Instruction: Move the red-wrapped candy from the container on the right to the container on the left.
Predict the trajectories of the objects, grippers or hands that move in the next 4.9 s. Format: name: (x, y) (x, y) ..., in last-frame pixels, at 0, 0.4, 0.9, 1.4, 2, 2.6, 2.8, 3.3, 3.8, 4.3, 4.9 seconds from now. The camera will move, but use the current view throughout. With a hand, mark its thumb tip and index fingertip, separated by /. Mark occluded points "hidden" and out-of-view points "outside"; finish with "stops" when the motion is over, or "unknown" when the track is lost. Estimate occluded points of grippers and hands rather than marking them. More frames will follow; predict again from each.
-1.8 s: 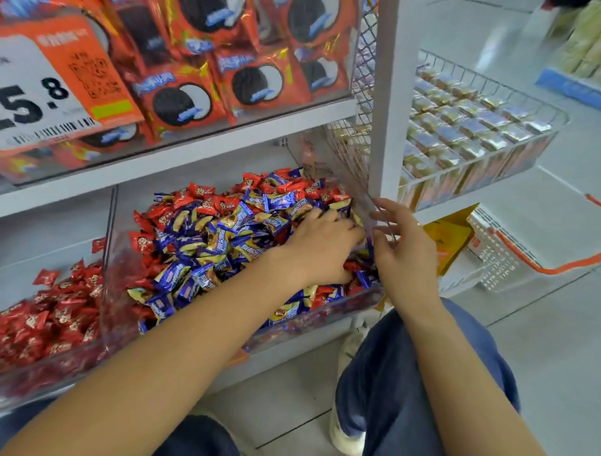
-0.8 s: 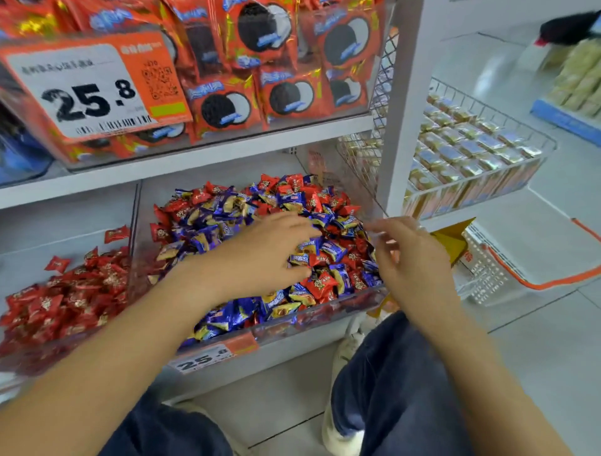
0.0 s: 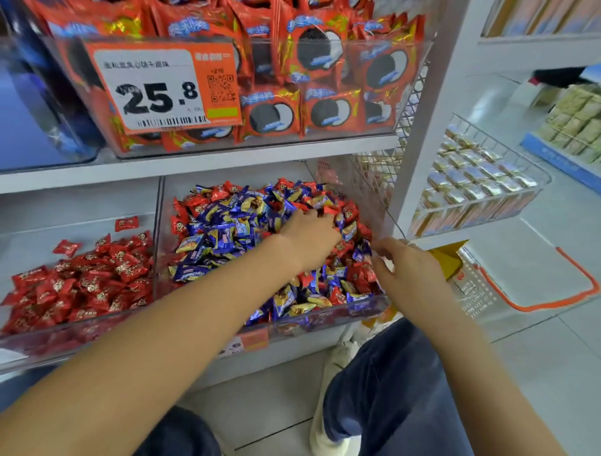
handful of red-wrapped candies: hidden (266, 245) (292, 253) (277, 241) (257, 234) (268, 243) (265, 242) (269, 251) (252, 235) (243, 234) (213, 222)
handful of red-wrapped candies: hidden hidden hidden (334, 255) (343, 246) (347, 275) (353, 270) (349, 252) (323, 239) (290, 247) (330, 228)
left hand: (322, 246)/(331, 234) (283, 264)/(285, 226) (309, 261)/(315, 215) (279, 220)/(288, 219) (248, 213)/(267, 208) (276, 216)/(254, 227) (278, 249)/(270, 235) (277, 262)/(282, 220) (262, 232)/(262, 213) (257, 228)/(262, 220) (238, 218)/(246, 215)
right hand: (373, 252)/(370, 240) (352, 256)/(346, 242) (317, 289)/(322, 240) (336, 261)/(325, 244) (347, 238)/(332, 226) (329, 282)/(332, 255) (341, 274)/(337, 250) (344, 252)/(335, 242) (311, 249)/(306, 216) (276, 259)/(274, 231) (316, 207)/(306, 204)

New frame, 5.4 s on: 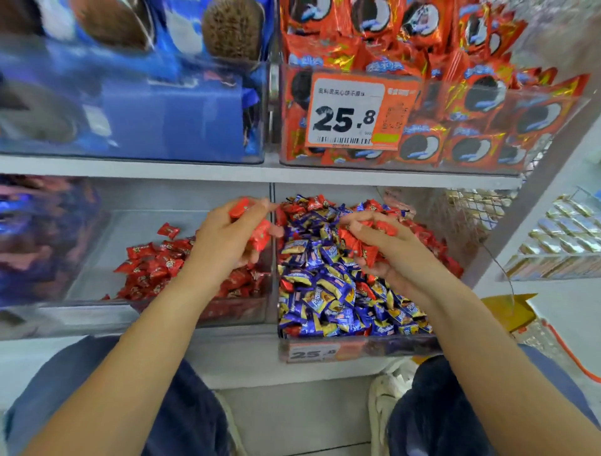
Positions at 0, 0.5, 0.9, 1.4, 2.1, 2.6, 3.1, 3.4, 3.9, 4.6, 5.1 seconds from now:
handful of red-wrapped candies: (254, 224) (173, 264) hidden hidden hidden hidden hidden hidden hidden hidden hidden
handful of red-wrapped candies: (364, 239) (220, 254) hidden hidden hidden hidden hidden hidden hidden hidden hidden
handful of red-wrapped candies: hidden hidden hidden hidden (378, 244) (389, 251) (399, 258) (379, 246) (381, 238) (368, 244) (379, 246)
handful of red-wrapped candies: hidden hidden hidden hidden (417, 267) (402, 262) (430, 251) (449, 244) (442, 268) (433, 264) (390, 277)
left hand: (265, 200)/(276, 207) (159, 214)/(185, 228) (200, 221)/(213, 216) (370, 292)/(395, 272) (395, 250)/(377, 252) (403, 245)/(392, 232) (413, 260)/(402, 246) (392, 259)/(387, 251) (397, 238)/(397, 223) (381, 258)/(374, 244) (395, 250)/(374, 248)
right hand: (348, 226)/(338, 222) (207, 212)/(206, 213) (325, 211)/(311, 213) (406, 276)/(401, 269) (423, 258)/(420, 261) (391, 268)/(392, 237) (414, 252)/(412, 245) (430, 240)/(447, 261) (432, 260)/(439, 276) (419, 265)/(440, 277) (377, 278)/(370, 256)

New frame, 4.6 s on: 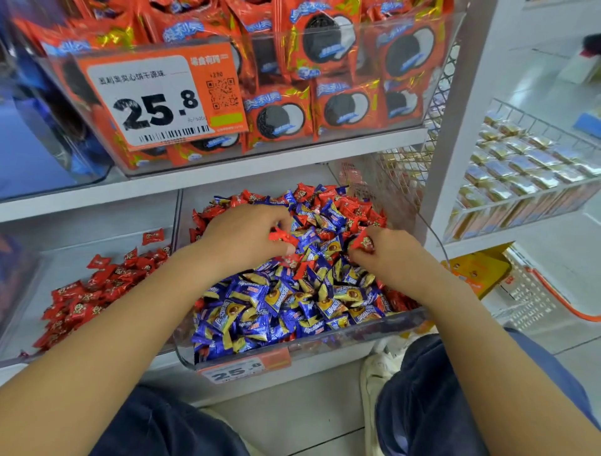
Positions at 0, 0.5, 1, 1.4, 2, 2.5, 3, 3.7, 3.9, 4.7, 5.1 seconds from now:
handful of red-wrapped candies: (282, 237) (289, 238) (307, 261) (309, 233) (342, 228) (310, 246) (278, 218) (183, 265) (111, 288) (71, 303) hidden
handful of red-wrapped candies: (362, 243) (319, 267) (350, 232) (382, 234) (369, 220) (364, 247) (345, 251) (314, 252) (182, 265) (82, 307) hidden
left hand: (298, 249)/(290, 235) (307, 238)/(284, 241) (310, 263)/(311, 247) (316, 233)/(313, 228) (347, 224)/(368, 207) (324, 256)/(325, 246) (296, 223)/(294, 213) (192, 231)/(199, 234) (109, 253)/(123, 258) (59, 265)/(73, 267) (224, 241)/(227, 216)
right hand: (348, 246)/(371, 255) (302, 271)/(297, 247) (327, 230)/(332, 231) (371, 234)/(373, 224) (372, 229)/(383, 221) (350, 249)/(362, 259) (326, 254)/(344, 215) (298, 248)/(300, 237) (173, 270)/(177, 255) (150, 266)/(126, 268) (358, 256)/(345, 246)

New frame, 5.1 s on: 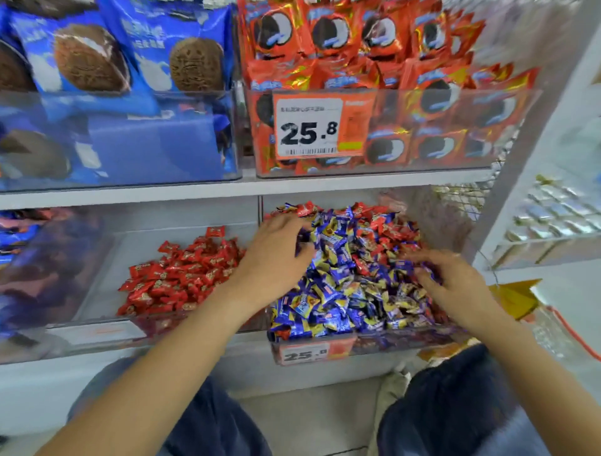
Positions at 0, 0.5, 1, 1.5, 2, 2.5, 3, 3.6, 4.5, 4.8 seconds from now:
handful of red-wrapped candies: hidden (388, 212) (407, 266) (365, 263) (374, 238) (346, 233) (361, 268) (346, 245) (356, 260) (365, 265)
handful of red-wrapped candies: hidden hidden hidden hidden (417, 275) (410, 267) (395, 271) (423, 262) (437, 297) (441, 287)
left hand: (312, 241)/(312, 221) (403, 215)/(375, 190) (416, 278)/(413, 265) (380, 268)/(384, 254) (384, 239)/(383, 225) (352, 232)/(356, 227) (384, 277)/(356, 238) (360, 237)/(355, 239) (376, 266)/(365, 241) (381, 280)/(360, 259)
right hand: (416, 270)/(404, 260) (453, 267)/(453, 240) (454, 265)/(451, 249) (414, 271)/(414, 253) (423, 277)/(410, 265) (424, 267)/(402, 254) (383, 275)/(383, 252) (419, 241)/(411, 246) (424, 307)/(448, 305) (430, 287)/(442, 285)

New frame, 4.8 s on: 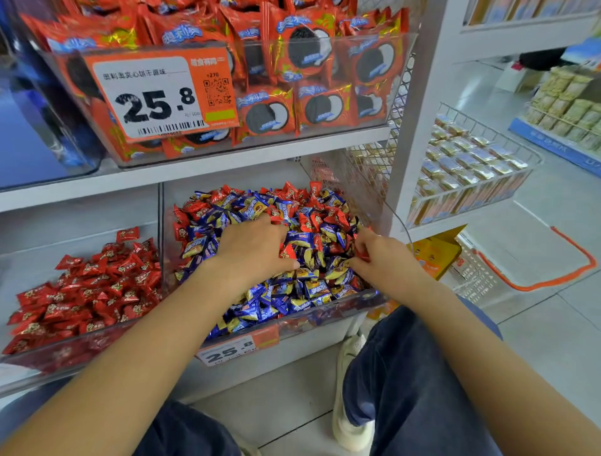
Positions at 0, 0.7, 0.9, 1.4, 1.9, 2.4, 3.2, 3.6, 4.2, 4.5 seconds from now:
handful of red-wrapped candies: (285, 244) (283, 212) (313, 216) (326, 211) (303, 217) (273, 205) (162, 237) (191, 226) (37, 265) (32, 298)
handful of red-wrapped candies: (362, 253) (348, 240) (349, 240) (349, 230) (349, 231) (361, 224) (250, 239) (259, 237) (102, 254) (83, 289)
left hand: (302, 257)/(281, 238) (296, 217)/(285, 203) (320, 225)/(314, 195) (327, 233)/(322, 206) (318, 230)/(308, 218) (297, 207)/(278, 197) (177, 211)/(180, 230) (203, 205)/(202, 221) (53, 236)/(60, 245) outside/(29, 259)
right hand: (352, 255)/(361, 251) (348, 246)/(357, 216) (344, 246)/(352, 247) (340, 236)/(348, 217) (326, 227)/(335, 223) (341, 213)/(340, 214) (230, 232)/(224, 231) (242, 226)/(245, 221) (65, 230)/(63, 243) (88, 259)/(90, 251)

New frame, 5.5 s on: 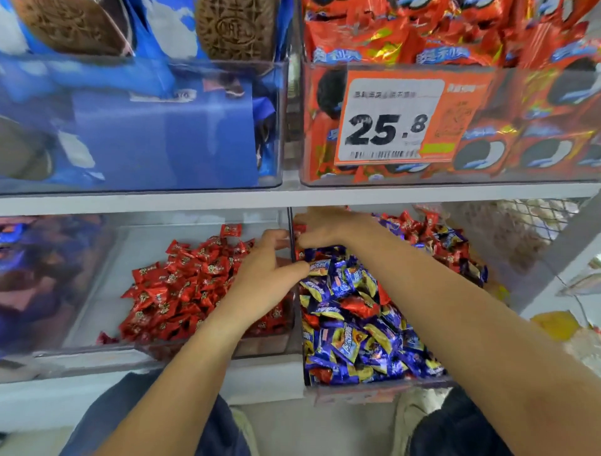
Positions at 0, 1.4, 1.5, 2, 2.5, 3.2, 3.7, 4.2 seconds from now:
handful of red-wrapped candies: hidden (418, 243) (411, 242) (388, 241) (408, 277) (397, 237) (399, 253) (403, 268)
handful of red-wrapped candies: (300, 228) (450, 263) (438, 263) (426, 265) (471, 229) (477, 233) (438, 251) (507, 263)
left hand: (305, 264)/(295, 229) (434, 257)/(413, 227) (423, 254)/(413, 233) (409, 238)/(373, 257) (431, 299)/(426, 256) (406, 235)/(400, 240) (415, 270)/(403, 231) (418, 278)/(408, 253)
right hand: (298, 242)/(302, 241) (436, 270)/(424, 232) (427, 269)/(416, 237) (421, 268)/(413, 243) (464, 235)/(457, 231) (465, 230)/(452, 227) (429, 253)/(427, 237) (484, 269)/(480, 267)

